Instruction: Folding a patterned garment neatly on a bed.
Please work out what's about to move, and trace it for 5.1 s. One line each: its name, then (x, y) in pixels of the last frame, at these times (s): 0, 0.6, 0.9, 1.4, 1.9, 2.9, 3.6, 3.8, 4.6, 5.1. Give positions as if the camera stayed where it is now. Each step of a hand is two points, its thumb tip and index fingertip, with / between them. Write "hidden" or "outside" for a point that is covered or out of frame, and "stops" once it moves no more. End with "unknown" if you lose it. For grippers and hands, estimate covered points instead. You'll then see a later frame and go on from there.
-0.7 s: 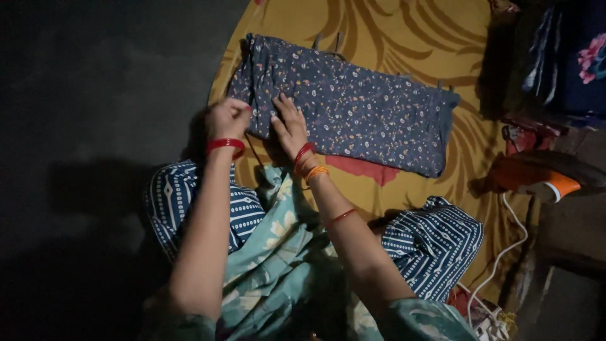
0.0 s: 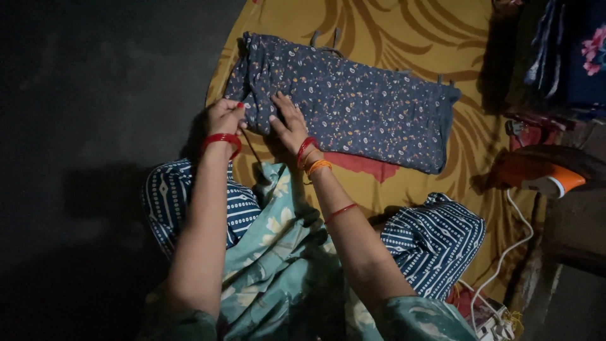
dark blue floral garment: (342, 104) (342, 102) (339, 104) (342, 103) (339, 101) (339, 101) (331, 101) (328, 100) (334, 111) (349, 120)
left hand: (243, 106)/(242, 106) (243, 103)/(241, 108) (261, 111)/(255, 112) (251, 110)/(254, 110) (263, 118)/(259, 114) (232, 104)/(230, 106) (249, 60)/(224, 26) (227, 58)/(211, 35) (296, 92)/(279, 55) (294, 100)/(276, 71)
right hand: (272, 119)/(274, 97) (272, 120)/(272, 97) (274, 126)/(273, 98) (295, 119)/(290, 103) (284, 130)/(283, 108) (274, 147)/(269, 115) (264, 102)/(265, 72) (265, 106)/(265, 76) (346, 108)/(363, 83) (414, 128)/(434, 112)

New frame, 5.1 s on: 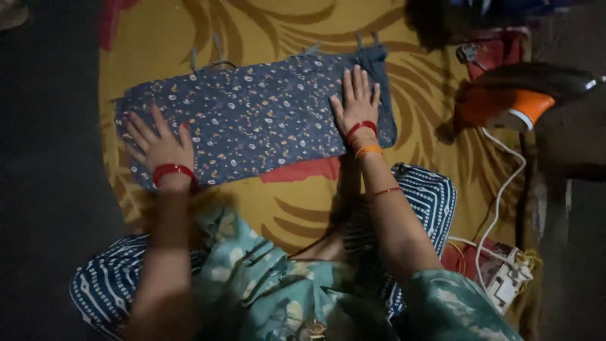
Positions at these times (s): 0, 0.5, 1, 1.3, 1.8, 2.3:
dark blue floral garment: (258, 119) (267, 103) (269, 97) (272, 99) (272, 99) (256, 95)
left hand: (186, 125)/(153, 103) (290, 128)/(275, 99) (307, 136)/(301, 91) (304, 137)/(298, 93) (302, 135)/(293, 93) (297, 132)/(285, 95)
right hand: (333, 96)/(348, 70) (380, 58)/(383, 47) (363, 45)/(368, 58) (366, 46)/(372, 34) (366, 53)/(373, 28) (367, 59)/(379, 45)

